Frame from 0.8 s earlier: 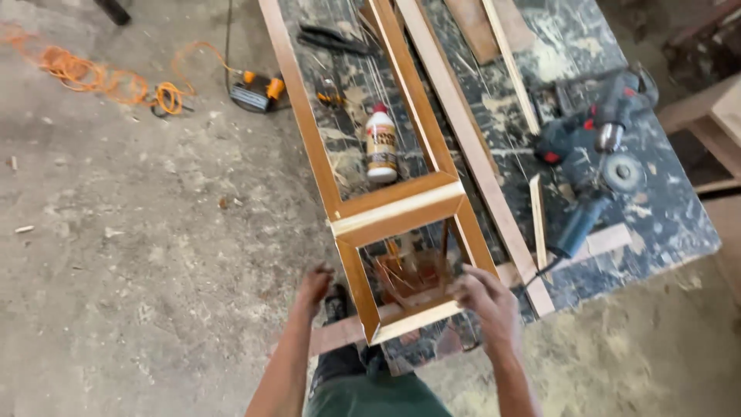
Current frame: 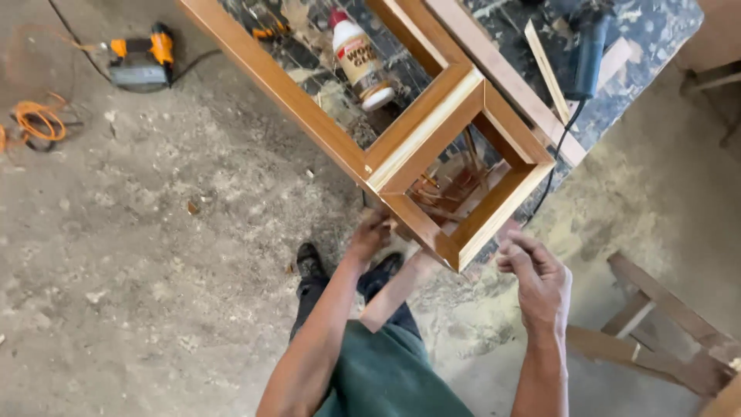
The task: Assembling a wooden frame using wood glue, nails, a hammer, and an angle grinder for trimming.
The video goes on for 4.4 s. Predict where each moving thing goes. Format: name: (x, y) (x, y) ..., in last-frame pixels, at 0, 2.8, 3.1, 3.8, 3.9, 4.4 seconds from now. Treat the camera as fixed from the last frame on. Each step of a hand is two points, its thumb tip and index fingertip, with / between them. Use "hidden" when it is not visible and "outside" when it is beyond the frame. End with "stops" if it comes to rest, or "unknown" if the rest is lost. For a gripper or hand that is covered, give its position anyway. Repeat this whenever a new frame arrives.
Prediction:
claw hammer with black handle: hidden hidden (232, 147) outside outside outside
short mitered wooden trim piece: (419, 229) (419, 229) (419, 229) (419, 229) outside outside
right hand: (515, 244)/(513, 232) (189, 236)/(200, 220) (240, 326)/(241, 268) outside outside outside

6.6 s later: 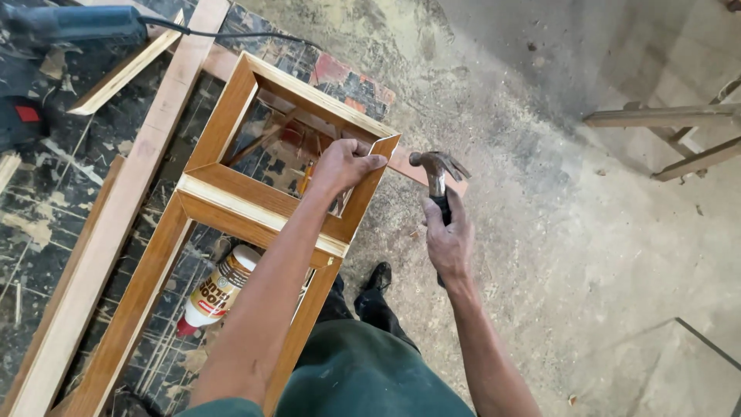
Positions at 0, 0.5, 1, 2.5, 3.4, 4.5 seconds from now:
claw hammer with black handle: (439, 202) (420, 182) (458, 230) (489, 234) (495, 165) (435, 94)
short mitered wooden trim piece: (367, 186) (363, 191) (378, 184) (347, 188) (326, 174) (324, 202)
left hand: (384, 162)/(370, 161) (385, 163)/(369, 164) (360, 225)/(345, 213) (363, 200)/(342, 161) (346, 175)/(316, 147) (352, 186)/(323, 173)
right hand: (427, 202)/(434, 186) (411, 185)/(421, 170) (444, 231)/(456, 209) (482, 240)/(487, 222) (488, 170)/(482, 161) (430, 105)/(416, 94)

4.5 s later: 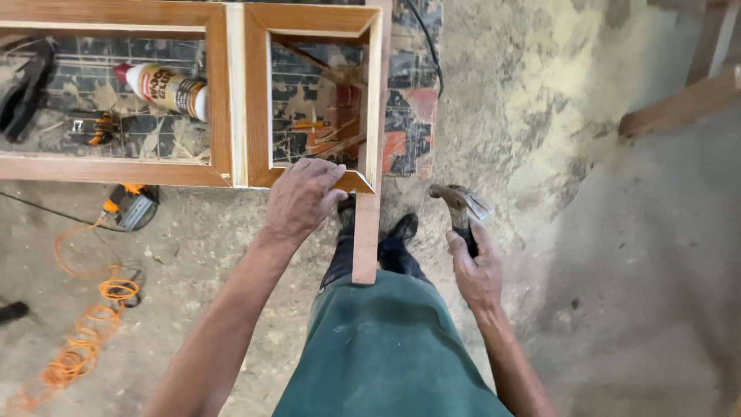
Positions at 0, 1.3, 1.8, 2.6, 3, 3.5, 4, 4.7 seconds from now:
claw hammer with black handle: (464, 235) (452, 210) (390, 170) (332, 125) (349, 120) (474, 157) (430, 127) (394, 123)
short mitered wooden trim piece: (315, 181) (326, 172) (322, 170) (329, 168) stops
left hand: (344, 199)/(343, 168) (359, 191)/(344, 160) (359, 190)/(343, 157) (348, 184)/(344, 155) (355, 191)/(348, 160) (284, 203)/(260, 170) (285, 206)/(267, 176) (281, 211)/(263, 178)
right hand: (452, 236)/(457, 218) (441, 207)/(444, 203) (378, 146)/(377, 152) (311, 117)/(326, 129) (335, 105)/(348, 120) (461, 147)/(466, 150) (423, 129)/(448, 98) (299, 161)/(308, 155)

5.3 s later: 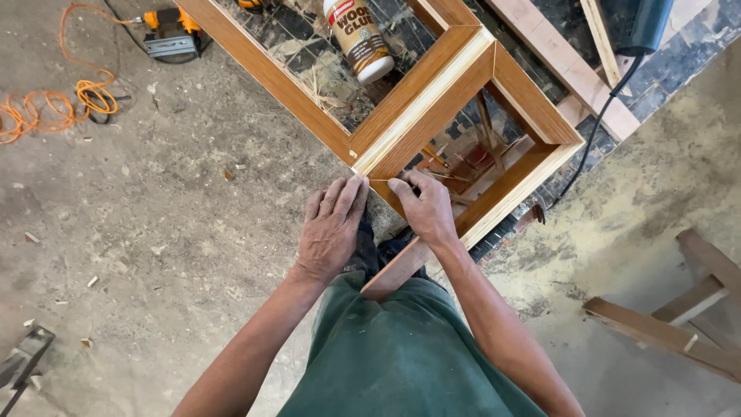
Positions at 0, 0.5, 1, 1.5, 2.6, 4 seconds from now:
claw hammer with black handle: (502, 228) (502, 228) (502, 228) (502, 228) (526, 247) (437, 227)
left hand: (351, 216)/(363, 180) (351, 216)/(366, 177) (351, 212)/(378, 175) (353, 208)/(374, 175) (429, 258)/(447, 227) (442, 261)/(445, 237)
right hand: (393, 181)/(397, 185) (390, 180)/(398, 186) (391, 187)/(390, 191) (430, 173)/(426, 165) (516, 245)/(523, 242) (436, 239)/(436, 203)

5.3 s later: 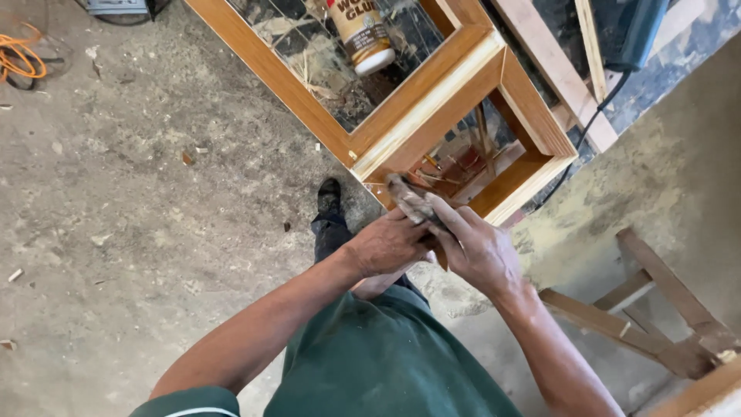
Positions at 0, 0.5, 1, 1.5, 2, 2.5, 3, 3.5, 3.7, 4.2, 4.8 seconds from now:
claw hammer with black handle: (431, 222) (406, 167) (410, 160) (446, 216) (444, 217) (485, 196) (535, 264) (468, 295) (462, 293) (455, 284) (468, 294)
short mitered wooden trim piece: (408, 220) (411, 217) (412, 213) (413, 213) (415, 216) (411, 212) (401, 217) (393, 218) stops
left hand: (427, 261)/(432, 240) (432, 260)/(443, 234) (432, 256)/(450, 232) (432, 246)/(449, 233) (433, 244)/(452, 229) (432, 252)/(448, 231) (427, 263)/(441, 235) (414, 257)/(432, 224) stops
right hand: (434, 233)/(430, 195) (378, 184)/(418, 175) (387, 171)/(414, 171) (444, 216)/(446, 208) (434, 209)/(440, 203) (472, 204)/(463, 195) (557, 256)/(527, 261) (462, 298)/(455, 299) (454, 297)/(453, 282) (450, 290)/(455, 271) (457, 298)/(451, 295)

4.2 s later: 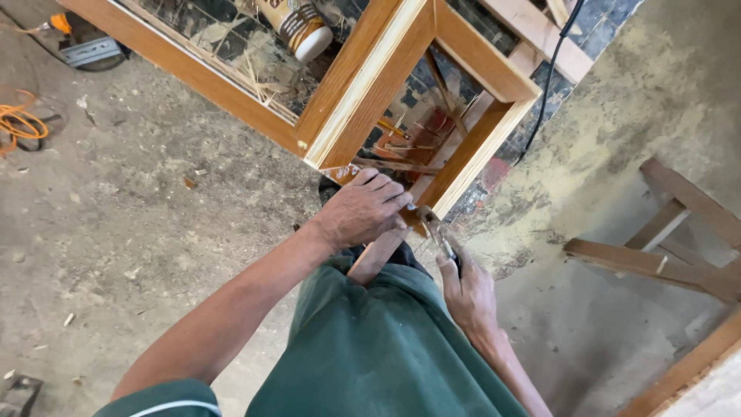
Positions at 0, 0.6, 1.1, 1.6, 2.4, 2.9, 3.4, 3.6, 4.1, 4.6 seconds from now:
claw hammer with black handle: (448, 254) (459, 261) (435, 256) (460, 266) (481, 227) (465, 176) (464, 181) (472, 180) stops
short mitered wooden trim piece: (374, 197) (375, 198) (371, 194) (373, 191) (376, 194) (391, 200) (397, 204) (335, 155) (118, 83) (224, 128)
left hand: (401, 228)/(410, 199) (399, 228)/(411, 199) (398, 227)/(408, 199) (396, 225)/(407, 197) (397, 226)/(405, 193) (405, 232)/(406, 196) (411, 226)/(414, 189) (366, 171)/(357, 133) (59, 36)/(141, 52) (192, 89)/(249, 114)
right hand: (445, 260)/(449, 240) (450, 267)/(448, 265) (437, 264)/(441, 257) (453, 264)/(449, 262) (482, 227)/(484, 216) (466, 187)/(484, 180) (474, 198)/(492, 182) (479, 193)/(497, 179) (532, 190)/(550, 180) (504, 198)/(525, 184)

